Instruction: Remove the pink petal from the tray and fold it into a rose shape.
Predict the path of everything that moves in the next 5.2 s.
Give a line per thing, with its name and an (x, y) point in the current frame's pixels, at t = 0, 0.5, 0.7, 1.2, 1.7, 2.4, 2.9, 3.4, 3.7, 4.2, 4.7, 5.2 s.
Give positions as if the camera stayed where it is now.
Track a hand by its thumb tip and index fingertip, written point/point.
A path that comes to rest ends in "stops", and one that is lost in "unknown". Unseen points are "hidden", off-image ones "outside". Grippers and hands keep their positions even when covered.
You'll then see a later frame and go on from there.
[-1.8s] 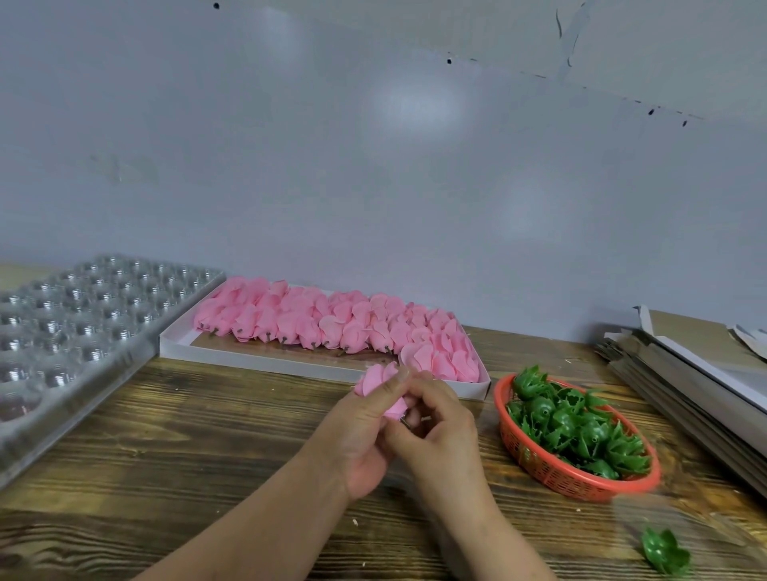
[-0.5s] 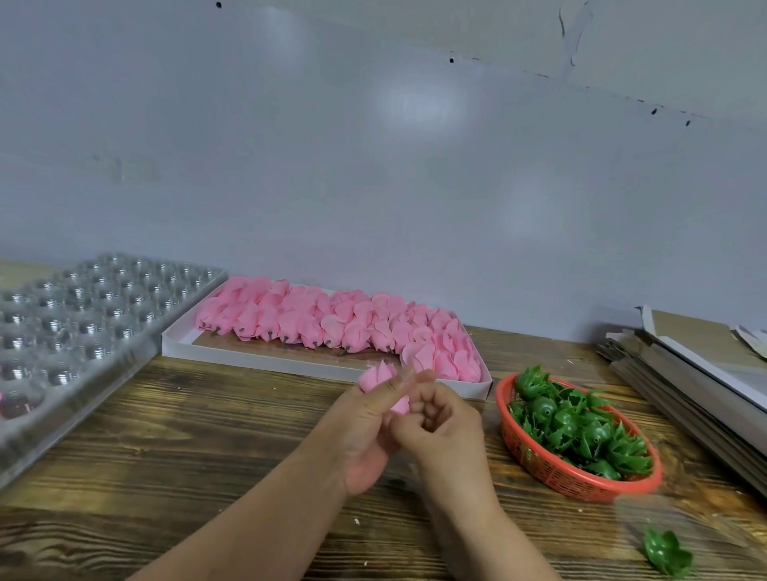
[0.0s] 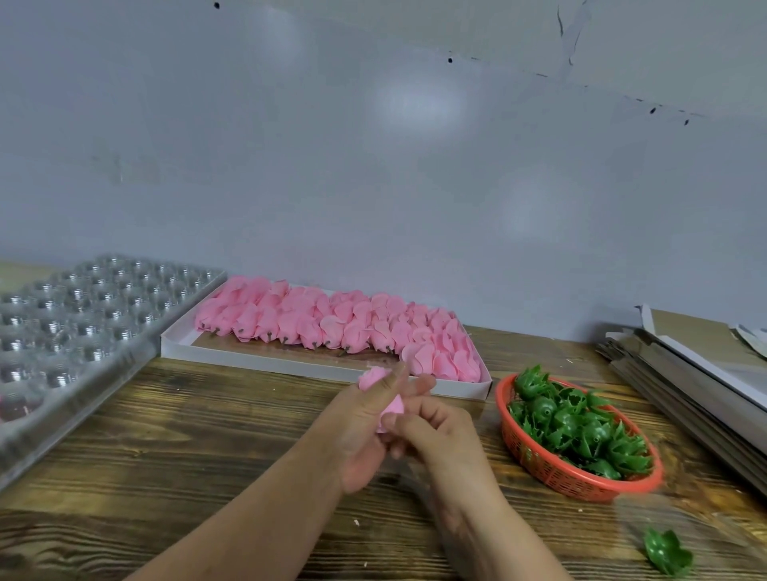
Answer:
pink artificial rose: (383, 395) (391, 398) (386, 400) (387, 398) (399, 382) (388, 383) (402, 392) (403, 404) (401, 400) (380, 376) (383, 383) (397, 384)
left hand: (408, 365)/(429, 382) (404, 358)/(417, 371) (397, 357)/(417, 389) (386, 350)/(401, 385) (438, 418)/(433, 407) (416, 362)/(446, 383) (432, 391)/(452, 389) (437, 426)/(453, 416) (444, 426)/(449, 411) (411, 378)/(420, 376) (397, 357)/(425, 370) (400, 367)/(446, 381)
right hand: (375, 422)/(378, 430) (379, 424)/(381, 443) (372, 430)/(389, 423) (376, 415)/(380, 433) (398, 408)/(398, 419) (388, 411)/(400, 417) (422, 396)/(427, 391) (426, 394)/(425, 400) (412, 389)/(416, 401) (434, 395)/(430, 397) (380, 416)/(393, 395) (394, 407)/(393, 390)

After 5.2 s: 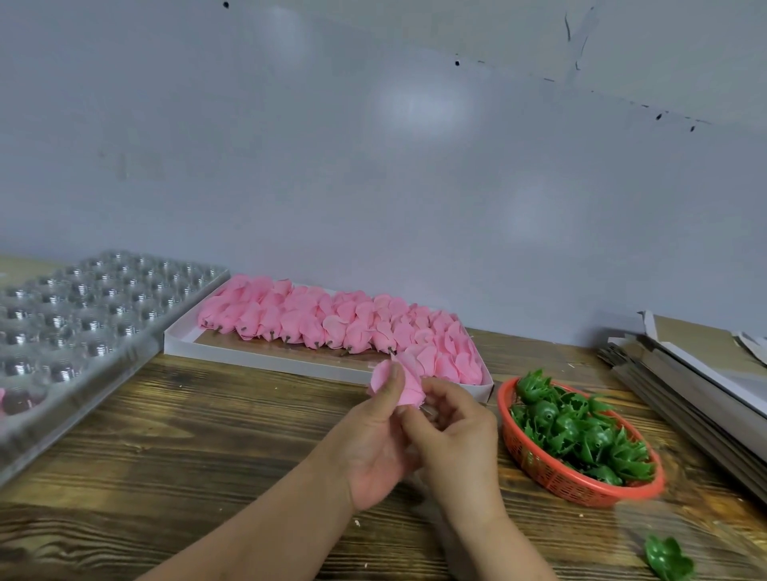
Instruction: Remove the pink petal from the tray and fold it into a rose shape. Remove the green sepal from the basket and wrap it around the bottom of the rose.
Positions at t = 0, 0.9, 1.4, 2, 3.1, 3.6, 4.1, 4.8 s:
pink artificial rose: (400, 385) (381, 381) (385, 382) (384, 387) (397, 411) (396, 410) (397, 410) (380, 399)
green plastic sepal: hidden hidden hidden hidden hidden (539, 397) (539, 388) (414, 442)
left hand: (403, 368)/(449, 383) (413, 368)/(431, 386) (423, 377)/(440, 384) (421, 374)/(440, 390) (420, 377)/(423, 417) (420, 376)/(422, 414) (420, 379)/(423, 413) (381, 352)/(399, 385)
right hand: (396, 408)/(396, 391) (382, 416)/(393, 411) (389, 415)/(399, 422) (389, 419)/(398, 439) (530, 434)/(525, 444) (553, 402)/(542, 409) (563, 380)/(561, 382) (409, 461)/(428, 459)

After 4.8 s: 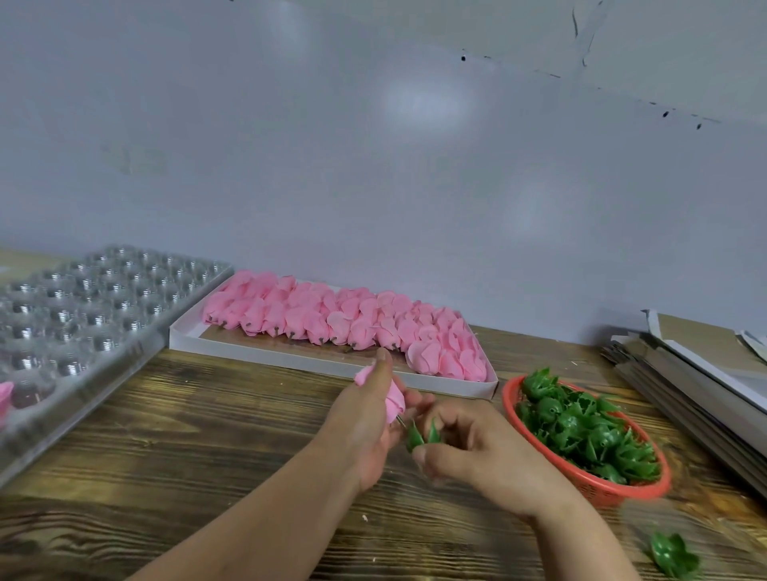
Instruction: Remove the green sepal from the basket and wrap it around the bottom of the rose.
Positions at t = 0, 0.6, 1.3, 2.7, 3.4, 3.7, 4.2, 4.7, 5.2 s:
pink artificial rose: (387, 395) (392, 403) (371, 375) (374, 386) (382, 387) (379, 387) (385, 387) stops
green plastic sepal: (422, 438) (407, 461) (405, 418) (395, 405) (400, 406) (398, 406) (404, 405) (410, 407) (404, 409)
left hand: (388, 348)/(406, 381) (397, 358)/(420, 398) (378, 333)/(406, 354) (379, 350)/(400, 371) (382, 348)/(416, 373) (369, 344)/(413, 370) (379, 344)/(419, 376) (388, 345)/(422, 378) (397, 347)/(423, 382)
right hand: (417, 457)/(435, 455) (404, 476)/(416, 475) (396, 437)/(396, 417) (398, 417)/(401, 428) (407, 406)/(398, 414) (398, 419)/(381, 416) (396, 417)/(388, 405) (400, 420)/(390, 404) (400, 435)/(383, 411)

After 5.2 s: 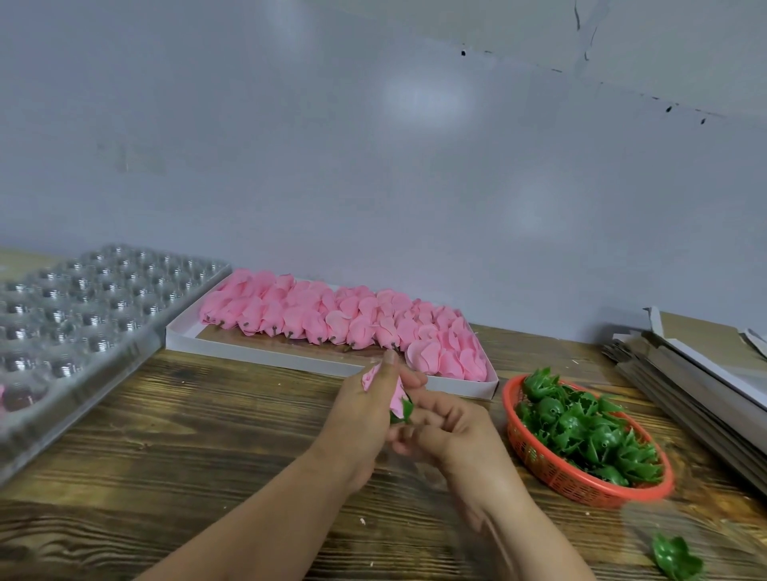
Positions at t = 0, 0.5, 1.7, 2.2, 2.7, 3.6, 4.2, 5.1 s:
pink artificial rose: (387, 391) (386, 390) (381, 395) (409, 377) (394, 388) (382, 382) (388, 381) (412, 402)
green plastic sepal: (403, 411) (403, 409) (385, 415) (393, 414) (402, 412) hidden hidden hidden
left hand: (396, 348)/(423, 384) (393, 353)/(424, 390) (382, 358)/(411, 391) (449, 389)/(464, 398) (461, 433)/(461, 407) (427, 376)/(447, 388) (446, 392)/(452, 395) (442, 425)/(433, 413)
right hand: (399, 437)/(382, 413) (414, 412)/(410, 427) (378, 436)/(379, 394) (405, 401)/(412, 402) (409, 413)/(391, 393) (390, 416)/(399, 393) (385, 427)/(380, 420) (440, 400)/(436, 388)

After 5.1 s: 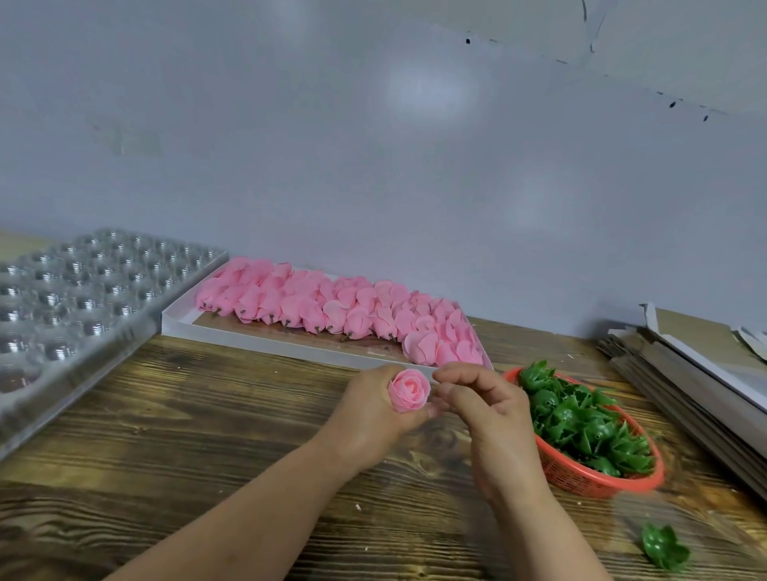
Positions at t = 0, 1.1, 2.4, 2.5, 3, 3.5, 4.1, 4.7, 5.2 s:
pink artificial rose: (409, 391) (430, 425) (410, 397) (412, 396) (408, 391) (407, 390) (369, 368) (379, 371) (380, 368)
green plastic sepal: hidden hidden hidden hidden hidden hidden (390, 399) (404, 402) (406, 401)
left hand: (438, 414)/(429, 402) (455, 449)/(458, 426) (416, 414)/(430, 422) (426, 409)/(434, 416) (433, 406)/(433, 409) (434, 411)/(432, 421) (406, 350)/(420, 381) (426, 376)/(437, 382) (420, 370)/(439, 385)
right hand: (436, 389)/(433, 378) (430, 397)/(413, 398) (401, 414)/(399, 414) (399, 412)/(400, 401) (408, 410)/(410, 400) (412, 405)/(415, 393) (382, 421)/(389, 390) (373, 417)/(377, 395) (379, 415)/(385, 416)

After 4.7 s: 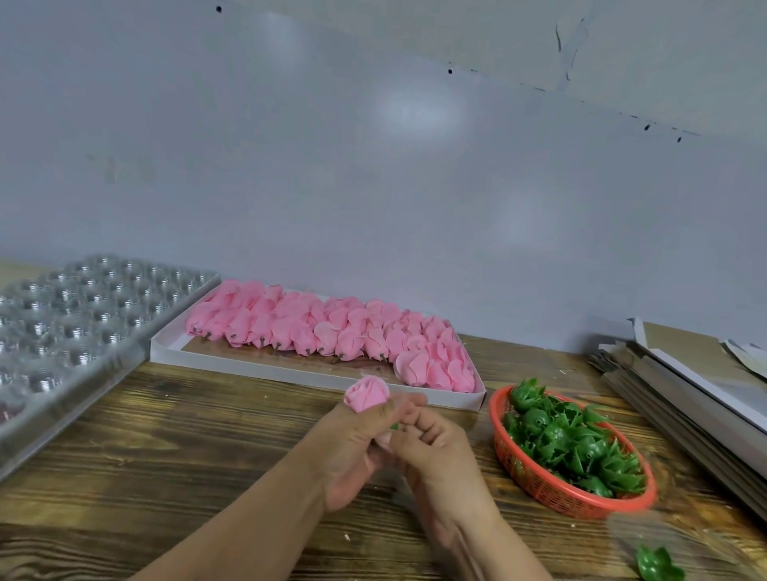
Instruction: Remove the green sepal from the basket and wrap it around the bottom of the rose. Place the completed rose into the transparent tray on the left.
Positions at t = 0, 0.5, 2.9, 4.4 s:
right hand: (362, 442)/(366, 420) (367, 440)/(373, 442) unknown

